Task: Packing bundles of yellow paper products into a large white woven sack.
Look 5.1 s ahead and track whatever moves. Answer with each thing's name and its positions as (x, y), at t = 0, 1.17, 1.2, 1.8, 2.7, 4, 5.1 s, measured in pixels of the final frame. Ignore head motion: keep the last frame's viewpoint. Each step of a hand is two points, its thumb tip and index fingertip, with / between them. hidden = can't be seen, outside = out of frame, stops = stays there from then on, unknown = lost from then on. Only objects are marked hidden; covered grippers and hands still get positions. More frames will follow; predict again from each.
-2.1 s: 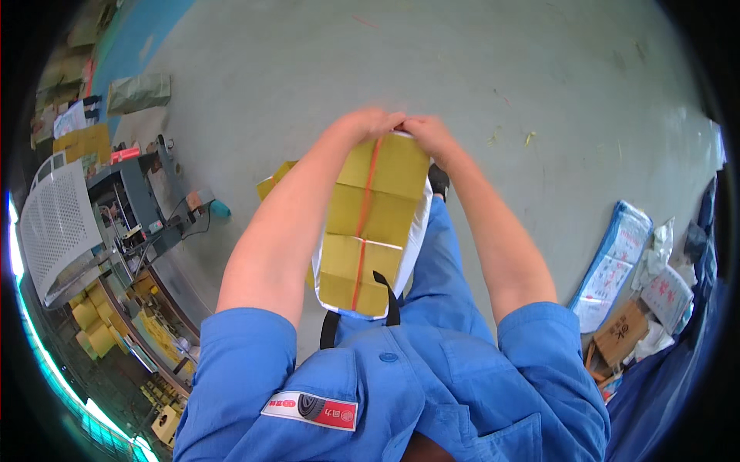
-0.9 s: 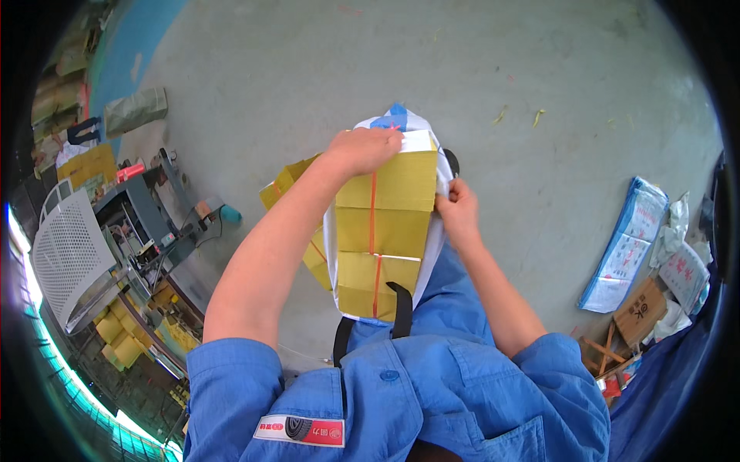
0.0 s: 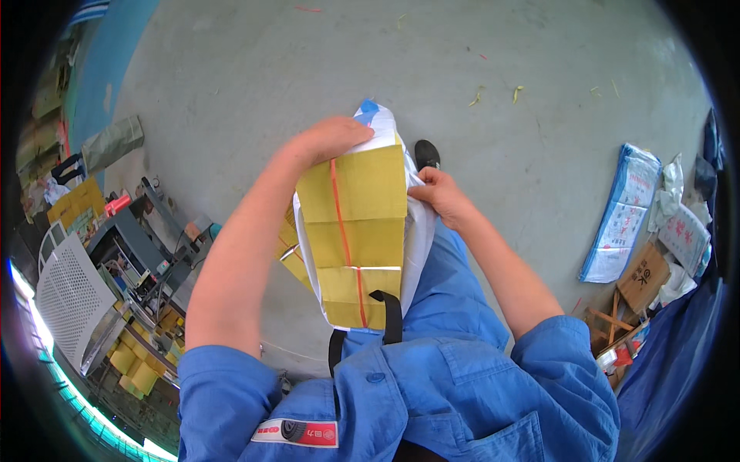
white woven sack with blue stripes: (416, 225) (378, 141) (373, 140) (365, 131) (348, 145) (335, 158) (339, 145)
yellow paper bundle with red strap: (355, 208) (353, 225) (352, 226) (361, 227) (385, 225) (384, 218) (378, 225)
left hand: (370, 133)/(365, 136) (374, 167)/(387, 155) (375, 167)/(388, 155) (383, 168)/(398, 158) (393, 168)/(393, 169) (383, 148)/(371, 143) (378, 171)/(371, 167)
right hand: (409, 190)/(411, 188) (414, 160)/(415, 157) (415, 159)/(416, 157) (409, 158)/(415, 168) (419, 164)/(426, 167) (400, 138)/(403, 141) (388, 143)/(394, 144)

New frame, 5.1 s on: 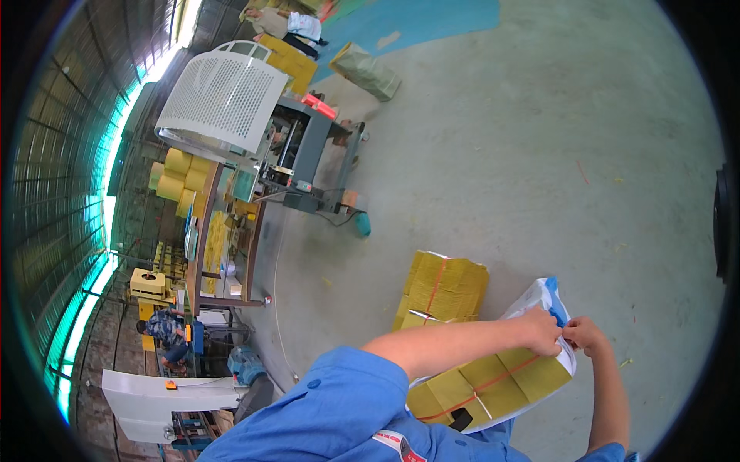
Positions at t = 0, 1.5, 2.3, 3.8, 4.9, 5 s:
white woven sack with blue stripes: (546, 305) (542, 302) (530, 302) (551, 321) (542, 348) (546, 346)
left hand: (555, 347)/(548, 338) (548, 350)/(534, 345) (546, 352)/(533, 350) (544, 348)/(540, 331) (555, 359)/(548, 343) (551, 363)/(559, 344)
right hand: (564, 333)/(564, 337) (544, 320)/(547, 314) (539, 302)/(543, 300) (575, 361)/(576, 352) (555, 312)/(554, 309) (542, 322)/(544, 319)

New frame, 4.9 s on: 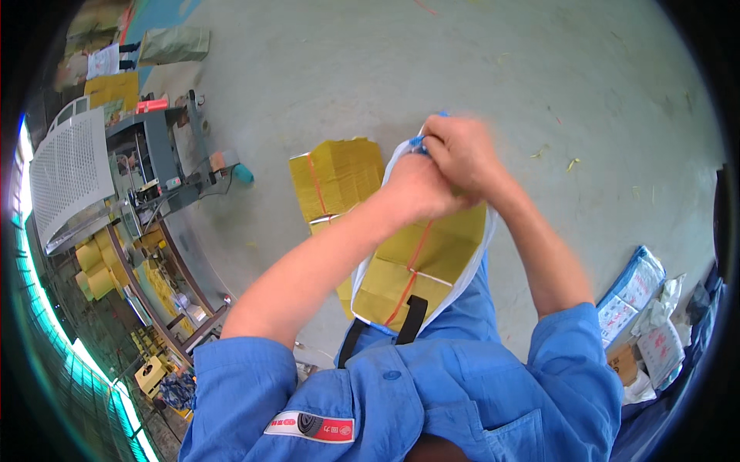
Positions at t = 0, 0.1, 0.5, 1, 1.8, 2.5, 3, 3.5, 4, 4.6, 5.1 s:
white woven sack with blue stripes: (445, 185) (444, 181) (463, 172) (462, 168) (466, 173) (452, 194) (415, 236) (454, 215) (437, 234) (423, 255) (439, 243)
yellow paper bundle with red strap: (432, 231) (431, 239) (417, 261) hidden hidden (450, 248) (441, 214) stops
yellow paper bundle with red strap: (400, 296) (400, 296) (400, 296) (400, 296) (400, 296) (400, 296) (400, 296) (390, 301) (404, 288) (414, 281) (415, 279)
left hand: (472, 190)/(454, 176) (468, 197)/(466, 171) (457, 184)/(458, 165) (450, 203)/(453, 184) (459, 210)/(460, 192) (467, 209)/(467, 193) (431, 257)/(438, 225) (384, 299)/(385, 290) (374, 297)/(376, 295) (374, 306)/(374, 316) (384, 320)/(396, 309)
right hand: (432, 139)/(431, 136) (419, 158)/(420, 152) (420, 211)/(425, 209) (425, 220)/(432, 211) (438, 232)/(443, 226) (500, 232)/(506, 218) (509, 220)/(514, 213) (408, 286)/(390, 282) (394, 309)/(372, 305) (405, 302)/(379, 299) (399, 307)/(378, 301)

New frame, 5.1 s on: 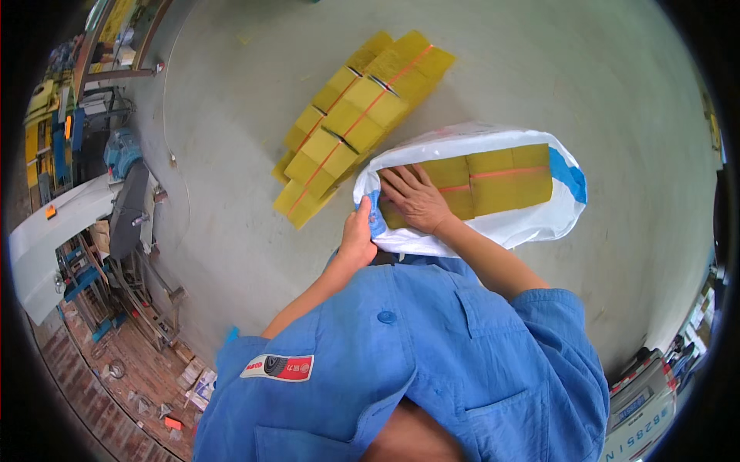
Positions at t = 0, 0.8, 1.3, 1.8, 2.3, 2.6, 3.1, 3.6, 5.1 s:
white woven sack with blue stripes: (472, 191) (476, 195) (469, 198) (476, 192) (509, 166) (520, 163) (471, 175) (478, 181) (400, 197)
yellow paper bundle with red strap: (509, 178) (509, 178) (509, 178) (509, 178) (474, 167) (491, 172) (519, 181) (519, 181) hidden
yellow paper bundle with red strap: (364, 112) (364, 112) (364, 112) (364, 112) (364, 112) (364, 112) (364, 112) (364, 112) (326, 165)
left hand: (363, 198)/(378, 200) (368, 191)/(360, 184) (364, 175)/(369, 169) (385, 162)/(396, 148) (520, 198)/(521, 184) (479, 194)/(480, 182) (520, 193)/(519, 181) (393, 204)/(384, 202) (332, 303)/(338, 300)
right hand: (395, 200)/(384, 180) (406, 193)/(397, 172) (388, 198)/(382, 174) (506, 199)/(523, 172) (563, 184)/(564, 177) (566, 165)/(564, 172) (585, 173)/(586, 170) (407, 214)/(401, 204) (308, 172)/(313, 166)

